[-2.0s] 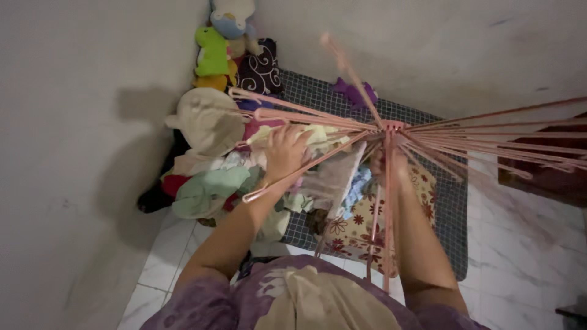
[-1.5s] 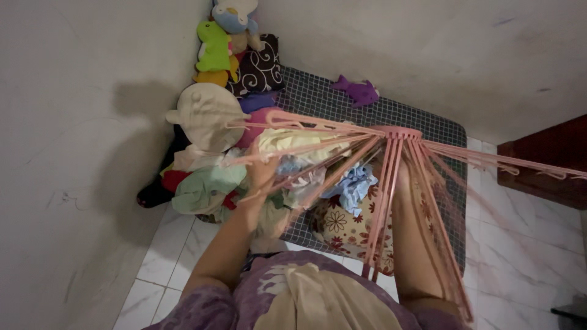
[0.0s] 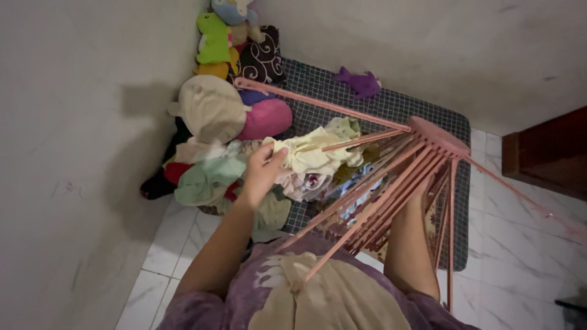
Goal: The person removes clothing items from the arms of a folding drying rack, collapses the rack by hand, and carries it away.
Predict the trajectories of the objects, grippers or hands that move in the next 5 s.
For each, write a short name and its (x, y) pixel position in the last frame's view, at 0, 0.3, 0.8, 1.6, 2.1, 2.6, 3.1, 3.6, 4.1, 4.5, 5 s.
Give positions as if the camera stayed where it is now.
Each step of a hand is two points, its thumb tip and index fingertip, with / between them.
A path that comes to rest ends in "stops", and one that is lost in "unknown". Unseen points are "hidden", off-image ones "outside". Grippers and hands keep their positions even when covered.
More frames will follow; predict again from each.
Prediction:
pink folding drying rack: (417, 165) (427, 170) (421, 165) (426, 159) (416, 158) (414, 156) (380, 151) (357, 158) (355, 149) (349, 125) (352, 102)
pale yellow garment: (307, 152) (256, 143) (268, 169) (301, 191) (291, 178) (237, 168) (234, 180) (230, 192) (227, 204) stops
left hand: (283, 153)/(287, 151) (200, 130)/(203, 131) (270, 153)/(266, 155) (298, 193)/(306, 172) (299, 163)/(297, 151) (226, 142)/(210, 130) (356, 161)/(348, 116) (348, 154)/(346, 117) (358, 160)/(350, 110) (352, 129)/(344, 83) (348, 109)/(324, 68)
right hand: (429, 152)/(420, 139) (443, 155)/(430, 141) (440, 154)/(426, 139) (439, 144)/(425, 132) (427, 145)/(413, 133) (423, 142)/(409, 129) (392, 132)/(379, 120) (363, 162)/(357, 155) (376, 170)/(408, 142) (345, 121)/(383, 74) (353, 91)/(388, 50)

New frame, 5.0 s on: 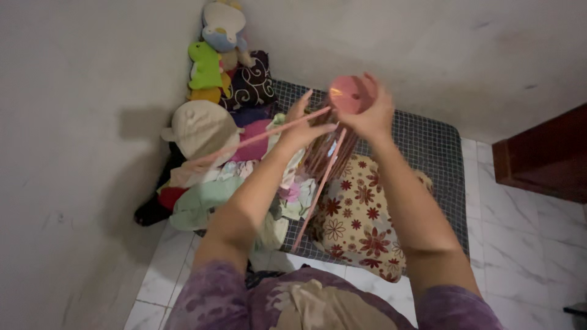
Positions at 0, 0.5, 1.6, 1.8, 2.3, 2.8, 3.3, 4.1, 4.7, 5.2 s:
pink folding drying rack: (338, 124) (364, 132) (346, 199) (342, 198) (326, 201) (313, 216) (323, 217) (329, 219) (325, 220) (324, 218)
white and pale green garment: (284, 147) (300, 160) (235, 180) (226, 187) (241, 203) (222, 215) (233, 213) (230, 219) (250, 223) (224, 223)
left hand: (335, 130)/(309, 92) (297, 196)/(298, 195) (262, 183)/(256, 173) (244, 187)/(214, 173) (236, 199)/(200, 204) (220, 208)/(219, 202) (232, 208)/(230, 199) (226, 204)/(212, 198) (241, 223)/(249, 225) (229, 200)/(230, 198)
right hand: (338, 113)/(368, 74) (366, 128)/(395, 83) (356, 202)/(353, 152) (354, 201)/(353, 152) (339, 211)/(351, 151) (326, 230)/(339, 169) (336, 227)/(354, 168) (341, 229)/(362, 169) (335, 231)/(356, 170) (335, 227)/(357, 167)

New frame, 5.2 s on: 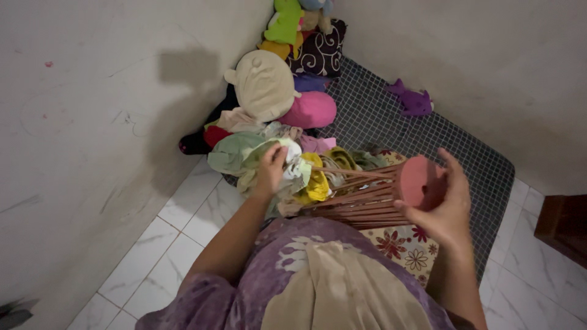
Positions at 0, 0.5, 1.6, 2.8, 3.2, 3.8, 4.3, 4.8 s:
pink folding drying rack: (387, 191) (394, 191) (440, 177) (441, 169) (443, 172) (438, 171) (432, 175) (426, 175)
white and pale green garment: (289, 163) (308, 162) (343, 145) (343, 145) (343, 145) (343, 145) (343, 145) hidden
bright yellow garment: (316, 182) (316, 182) (316, 182) (326, 133) (293, 126) (313, 177) (295, 196) (295, 196)
small pale pink garment: hidden hidden (335, 192) (313, 163) (320, 167) (330, 174) (337, 180) (357, 156)
left hand: (284, 149)/(284, 148) (304, 148)/(302, 133) (334, 183)/(327, 177) (310, 114)/(308, 110) (265, 106)/(266, 103) (315, 155)/(302, 141) (338, 179)/(335, 173) (364, 148)/(362, 145)
right hand: (397, 203)/(442, 152) (405, 198)/(453, 151) (463, 183)/(524, 140) (468, 169)/(524, 139) (469, 172)/(528, 143) (465, 171)/(526, 137) (461, 174)/(521, 139) (454, 173)/(509, 142)

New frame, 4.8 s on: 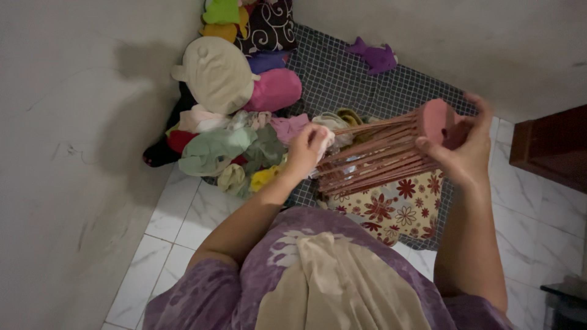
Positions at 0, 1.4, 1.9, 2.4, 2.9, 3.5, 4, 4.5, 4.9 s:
pink folding drying rack: (394, 148) (433, 135) (379, 129) (334, 110) (323, 134) (345, 143) (337, 146) (335, 134) (343, 136)
small pale pink garment: (321, 142) (264, 163) stops
left hand: (327, 132)/(325, 129) (351, 199)/(352, 193) (315, 108)/(343, 105) (318, 101)/(322, 85) (334, 127)/(328, 80) (364, 152)/(367, 106) (366, 153)/(366, 95) (369, 155)/(386, 151) (387, 157)/(383, 131)
right hand: (421, 142)/(470, 99) (484, 138)/(548, 86) (413, 182)/(475, 134) (354, 189)/(391, 144) (340, 183)/(345, 150) (367, 159)/(356, 154) (359, 175)/(353, 155) (363, 170)/(362, 151) (371, 169)/(370, 148)

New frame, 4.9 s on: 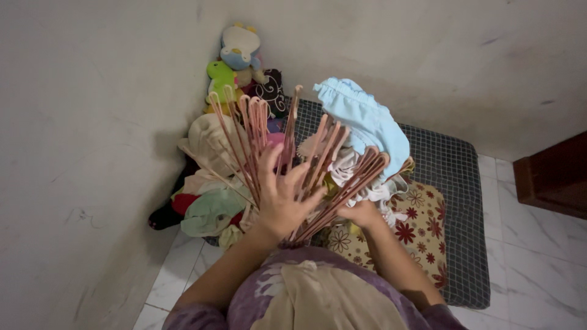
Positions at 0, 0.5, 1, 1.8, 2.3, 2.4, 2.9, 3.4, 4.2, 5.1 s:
pink folding drying rack: (298, 179) (296, 171) (290, 162) (280, 179) (249, 181) (250, 180) (238, 188) (221, 185) (194, 182) (216, 183)
light blue underwear: (365, 122) (365, 122) (365, 122) (365, 122) (365, 122) (365, 122) (356, 138) (367, 176) (359, 202) (359, 202)
white garment: (381, 192) (381, 192) (381, 192) (381, 192) (381, 192) (381, 192) (381, 192) (381, 192) (304, 186) (366, 185)
left hand: (321, 188)/(303, 165) (289, 173)/(304, 164) (316, 179)/(311, 148) (307, 158)/(313, 163) (295, 166)/(292, 172) (297, 166)/(293, 158) (289, 176)/(286, 161) (259, 159)/(256, 153) (219, 142)/(215, 124) (215, 124)/(204, 123)
right hand: (338, 209)/(337, 190) (331, 198)/(330, 184) (325, 188)/(324, 176) (323, 203)/(321, 190) (380, 235)/(362, 213) (390, 179)/(393, 148) (401, 122)/(399, 118) (394, 153)/(396, 140) (324, 194)/(332, 183) (407, 179)/(411, 170)

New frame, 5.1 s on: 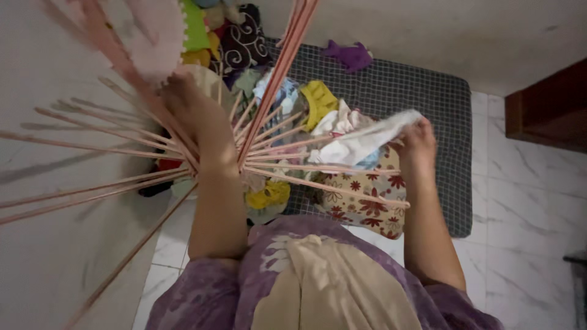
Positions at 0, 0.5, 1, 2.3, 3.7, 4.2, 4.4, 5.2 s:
pink folding drying rack: (197, 151) (210, 149) (211, 155) (214, 146) (182, 162) (205, 155) (213, 151) (256, 138)
white garment: (367, 142) (354, 142) (339, 160) (320, 155) (326, 162) hidden hidden hidden
pinkish white garment: (341, 122) (341, 122) (341, 122) hidden (324, 110) (352, 111) (363, 122) (358, 148)
left hand: (183, 81)/(171, 80) (199, 85)/(183, 69) (207, 96)/(195, 82) (244, 123)/(237, 116) (134, 110)/(123, 98) (124, 107)/(146, 112) (141, 90)/(151, 84) (226, 79)/(227, 75)
right hand: (407, 128)/(411, 117) (374, 156)/(369, 152) (349, 168)/(365, 171) (343, 146)/(343, 142) (346, 118)/(344, 115) (392, 110)/(403, 108) (377, 128)/(388, 107) (363, 135)/(361, 134)

